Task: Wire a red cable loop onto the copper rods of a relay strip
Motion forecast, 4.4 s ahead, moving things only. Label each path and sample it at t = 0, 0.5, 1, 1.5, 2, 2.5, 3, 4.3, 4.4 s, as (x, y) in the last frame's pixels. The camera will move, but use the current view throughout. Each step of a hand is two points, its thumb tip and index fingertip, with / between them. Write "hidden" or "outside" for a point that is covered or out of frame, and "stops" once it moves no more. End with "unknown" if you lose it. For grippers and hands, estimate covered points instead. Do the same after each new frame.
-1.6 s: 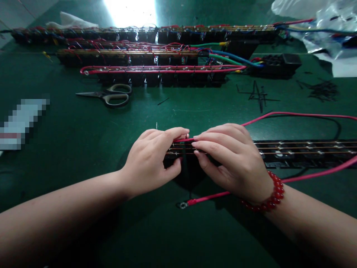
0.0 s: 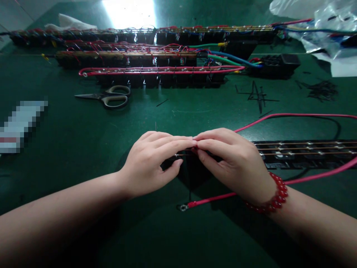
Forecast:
left hand: (178, 157)/(195, 144) (178, 157)/(198, 151) (179, 157)/(197, 148) (178, 158)/(194, 148) stops

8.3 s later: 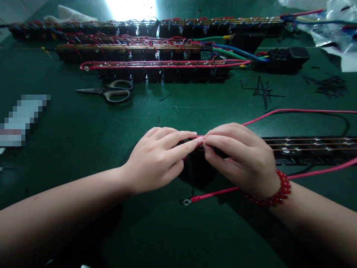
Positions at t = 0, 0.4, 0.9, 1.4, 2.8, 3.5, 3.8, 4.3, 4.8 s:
left hand: (181, 154)/(202, 140) (181, 157)/(200, 142) (182, 155)/(193, 136) (180, 155)/(195, 141) (184, 154)/(197, 141) (181, 148)/(192, 146) (181, 148)/(193, 142) (182, 155)/(196, 145) (184, 155)/(196, 144)
right hand: (206, 145)/(200, 148) (206, 145)/(200, 149) (209, 141)/(206, 145) (207, 143)/(203, 145) (212, 141)/(202, 143) (202, 147)/(189, 144) (200, 148)/(192, 140) (202, 147)/(195, 145) (204, 148)/(197, 149)

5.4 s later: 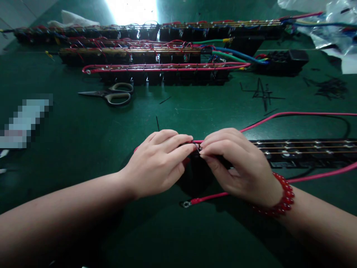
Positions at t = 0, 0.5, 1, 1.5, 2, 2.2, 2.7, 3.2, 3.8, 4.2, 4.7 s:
black cable tie: hidden hidden hidden hidden (190, 142) (190, 142) (191, 140) (191, 139) (189, 128) stops
left hand: (182, 157)/(195, 147) (183, 155)/(188, 143) (184, 155)/(192, 145) (184, 156)/(191, 146) (184, 159)/(191, 152) (184, 159)/(191, 148) (186, 158)/(191, 146) (185, 158)/(192, 147) (190, 161)/(191, 138) (185, 158)/(190, 143) (184, 157)/(191, 143)
right hand: (204, 154)/(202, 158) (206, 150)/(198, 149) (203, 158)/(197, 161) (204, 158)/(198, 165) (207, 151)/(203, 154) (207, 145)/(203, 146) (200, 149)/(195, 146) stops

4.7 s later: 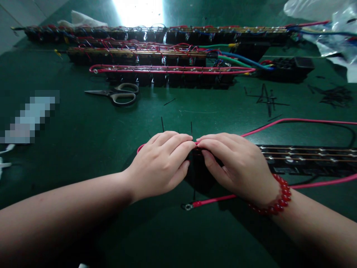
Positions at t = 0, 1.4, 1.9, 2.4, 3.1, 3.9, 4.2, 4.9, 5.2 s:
grey-handled scissors: (115, 94) (115, 94) (115, 94) (115, 94) (113, 92) (139, 96) (131, 91) (210, 187) (213, 191)
red cable with ring terminal: (242, 136) (242, 136) (243, 136) (242, 135) (246, 135) (247, 136) stops
black cable tie: (195, 179) hidden (180, 137) (181, 128) stops
left hand: (187, 159)/(195, 146) (196, 195)/(187, 195) (175, 142)/(176, 143) (175, 143)/(180, 120) (147, 111)/(144, 97) (150, 106)/(146, 105) (134, 101)/(138, 98) (210, 250)/(176, 232) (202, 240)/(186, 237)
right hand: (203, 150)/(198, 147) (204, 150)/(198, 148) (203, 151)/(198, 148) (204, 150)/(198, 148) (203, 150)/(198, 148) (203, 151)/(197, 148) (204, 150)/(198, 149) (210, 173)/(201, 172) (223, 206)/(206, 179)

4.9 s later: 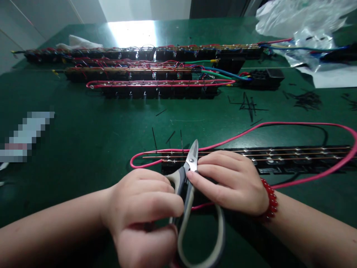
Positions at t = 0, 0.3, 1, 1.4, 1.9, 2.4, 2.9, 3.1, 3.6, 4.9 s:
grey-handled scissors: (190, 190) (192, 192) (186, 193) (190, 186) (191, 184) (189, 187) (177, 193) (175, 188) (173, 194) (174, 190)
black relay strip with copper rods: (255, 159) (255, 159) (255, 159) (255, 159) (255, 159) (253, 163) (249, 165) (249, 165) (249, 165) (251, 170)
red cable with ring terminal: (226, 141) (226, 141) (226, 141) (226, 141) (226, 141) (225, 146) (222, 148) (222, 148) (222, 148) (223, 151)
left hand: (193, 248)/(164, 236) (188, 241)/(176, 240) (166, 253)/(166, 266) outside/(165, 261) outside/(173, 255) outside/(177, 243) (180, 246)/outside (170, 240)/outside (161, 239)/outside (207, 265)/(170, 250)
right hand: (196, 178)/(188, 177) (205, 206)/(192, 183) (201, 192)/(193, 197) (215, 196)/(199, 194) (219, 192)/(197, 186) (209, 186)/(196, 190) (199, 196)/(196, 206) (211, 180)/(205, 192) (207, 182)/(196, 187) (189, 196)/(198, 200)

